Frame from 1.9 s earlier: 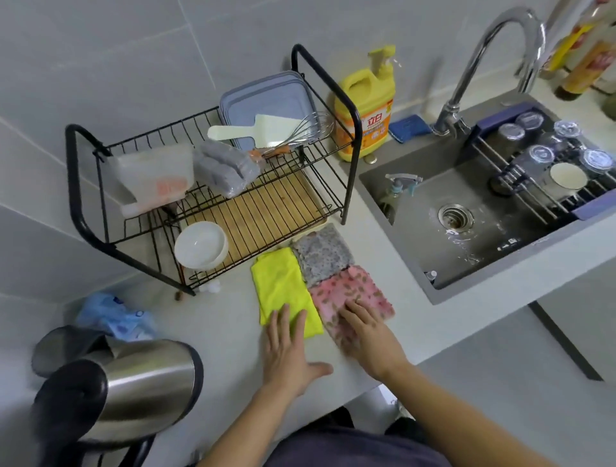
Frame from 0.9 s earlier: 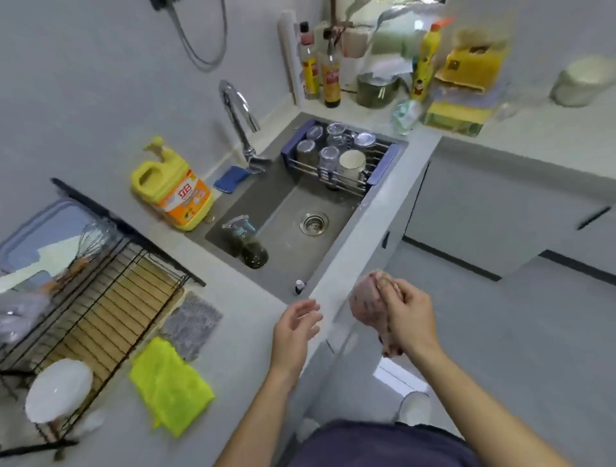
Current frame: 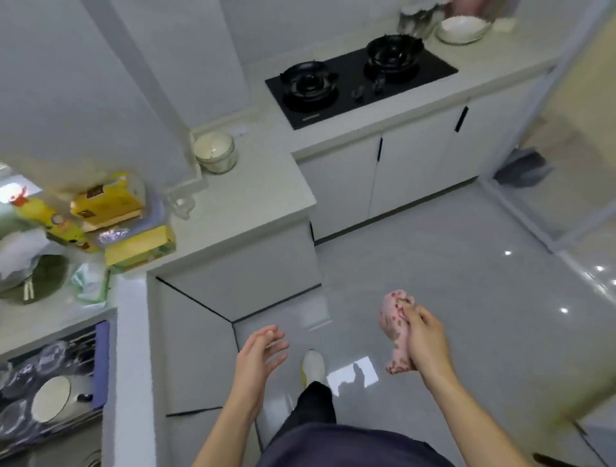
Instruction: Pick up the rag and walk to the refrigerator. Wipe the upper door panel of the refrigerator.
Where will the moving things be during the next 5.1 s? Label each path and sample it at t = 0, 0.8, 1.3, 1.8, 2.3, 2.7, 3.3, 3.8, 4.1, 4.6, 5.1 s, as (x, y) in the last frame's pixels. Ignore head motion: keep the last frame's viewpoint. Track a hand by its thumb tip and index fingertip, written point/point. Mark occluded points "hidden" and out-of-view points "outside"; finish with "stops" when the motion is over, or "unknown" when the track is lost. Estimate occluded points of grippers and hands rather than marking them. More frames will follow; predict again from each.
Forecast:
pink patterned rag: (397, 328) (439, 229) (534, 188) (596, 182) outside outside outside outside outside outside outside
left hand: (270, 335)/(279, 331) (346, 204)/(352, 207) (441, 159)/(449, 164) (506, 147)/(510, 153) (548, 113)/(549, 119) (588, 111)/(589, 119) outside outside outside outside outside
right hand: (405, 304)/(395, 314) (454, 219)/(442, 233) (547, 176)/(530, 194) (610, 180)/(590, 184) outside outside outside outside outside outside outside

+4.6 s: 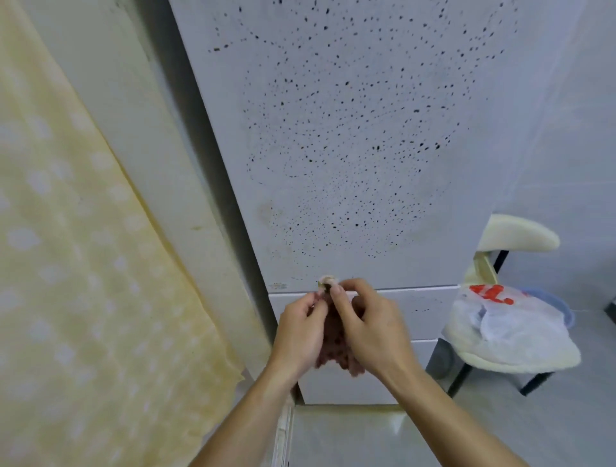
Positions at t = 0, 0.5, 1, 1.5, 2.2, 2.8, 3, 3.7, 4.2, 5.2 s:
pink patterned rag: (334, 330) (325, 263) (287, 181) (242, 27) outside outside outside outside outside outside
left hand: (329, 287)/(338, 313) (314, 230)/(329, 227) (272, 167)/(275, 170) outside outside outside outside outside outside outside
right hand: (336, 287)/(333, 296) (339, 237)/(335, 201) (303, 167)/(310, 162) outside (185, 22)/outside outside outside outside outside outside

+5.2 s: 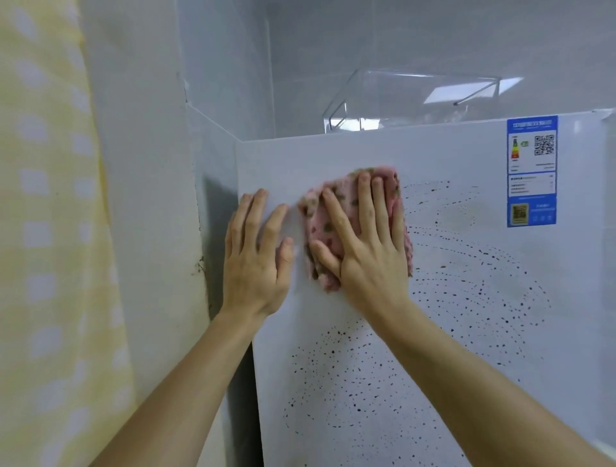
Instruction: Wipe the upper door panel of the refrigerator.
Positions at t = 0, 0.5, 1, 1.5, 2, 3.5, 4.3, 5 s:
pink patterned rag: (356, 227) (375, 250) (399, 170) (430, 274) (470, 207) (557, 192) (551, 255) (450, 304)
left hand: (285, 235)/(279, 202) (290, 237)/(280, 204) (306, 227)/(300, 187) (329, 228)/(324, 189) (342, 223)/(333, 189) (374, 226)/(349, 185) (339, 250)/(322, 209) (319, 251)/(302, 214)
right hand: (315, 230)/(335, 181) (345, 255)/(354, 215) (356, 180)/(379, 131) (408, 278)/(423, 233) (445, 209)/(470, 165) (518, 192)/(544, 146) (514, 255)/(531, 213) (418, 305)/(421, 266)

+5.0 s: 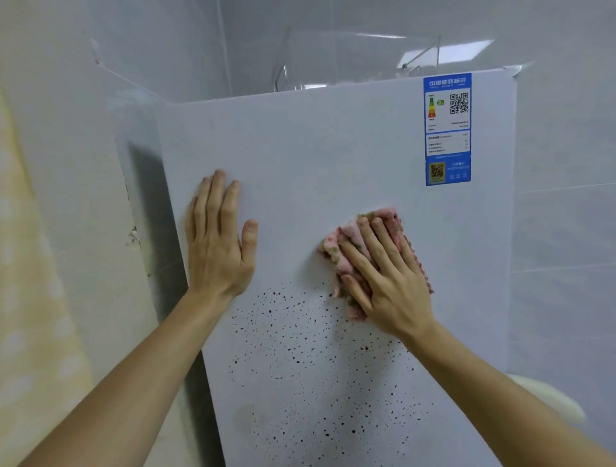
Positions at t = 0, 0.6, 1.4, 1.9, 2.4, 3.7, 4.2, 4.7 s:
pink patterned rag: (373, 260) (295, 277) (259, 251) (389, 202) (295, 218) (248, 208) (227, 259) (222, 341)
left hand: (246, 215)/(230, 180) (220, 222)/(206, 184) (195, 233)/(181, 195) (222, 220)/(202, 181) (216, 226)/(203, 190) (179, 231)/(148, 190) (152, 240)/(123, 204) (147, 256)/(123, 217)
right hand: (346, 263)/(348, 226) (286, 283)/(274, 249) (250, 259)/(242, 222) (367, 200)/(380, 164) (285, 223)/(284, 188) (224, 216)/(224, 181) (221, 268)/(209, 232) (217, 355)/(200, 323)

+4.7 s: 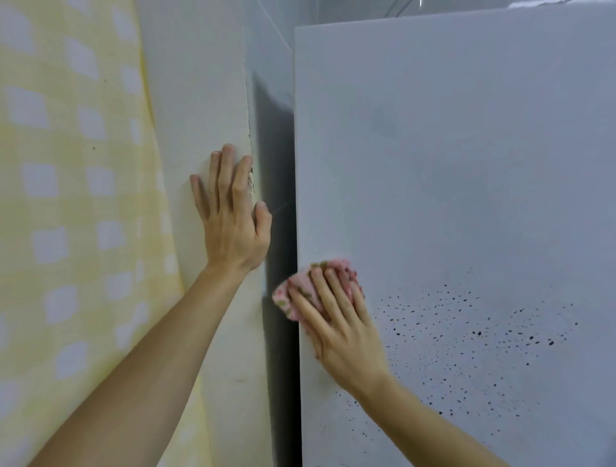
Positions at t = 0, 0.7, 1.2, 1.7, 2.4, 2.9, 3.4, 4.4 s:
pink patterned rag: (320, 300) (332, 237) (342, 295) (370, 217) (401, 187) (396, 283) (453, 197) (479, 239)
left hand: (254, 202)/(239, 156) (261, 198)/(241, 155) (261, 206)/(243, 159) (259, 211)/(243, 161) (257, 211)/(241, 161) (306, 217)/(287, 168) (349, 230)/(334, 186) (368, 239)/(363, 198)
right hand: (311, 313)/(303, 278) (310, 245)/(311, 208) (334, 310)/(329, 267) (341, 224)/(349, 183) (371, 193)/(393, 147) (375, 288)/(389, 246) (422, 196)/(445, 154) (450, 238)/(472, 197)

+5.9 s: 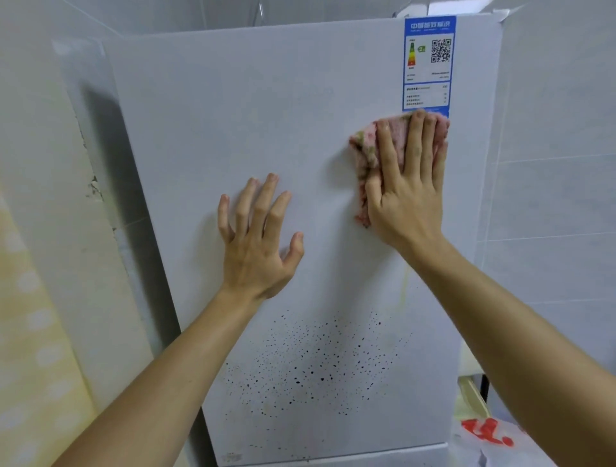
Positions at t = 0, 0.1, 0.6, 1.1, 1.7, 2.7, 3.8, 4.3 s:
pink patterned rag: (398, 164) (400, 167) (413, 280) (446, 199) (456, 173) (448, 161) (329, 200) (351, 195)
left hand: (294, 227)/(281, 192) (298, 226)/(285, 189) (304, 228)/(286, 190) (326, 226)/(314, 188) (336, 226)/(322, 188) (321, 224)/(321, 185) (256, 213)/(239, 177) (234, 231)/(212, 194)
right hand: (378, 168)/(388, 122) (382, 173)/(394, 128) (398, 281)/(403, 245) (428, 201)/(441, 167) (438, 174)/(452, 141) (429, 162)/(450, 126) (310, 192)/(321, 156) (324, 194)/(338, 144)

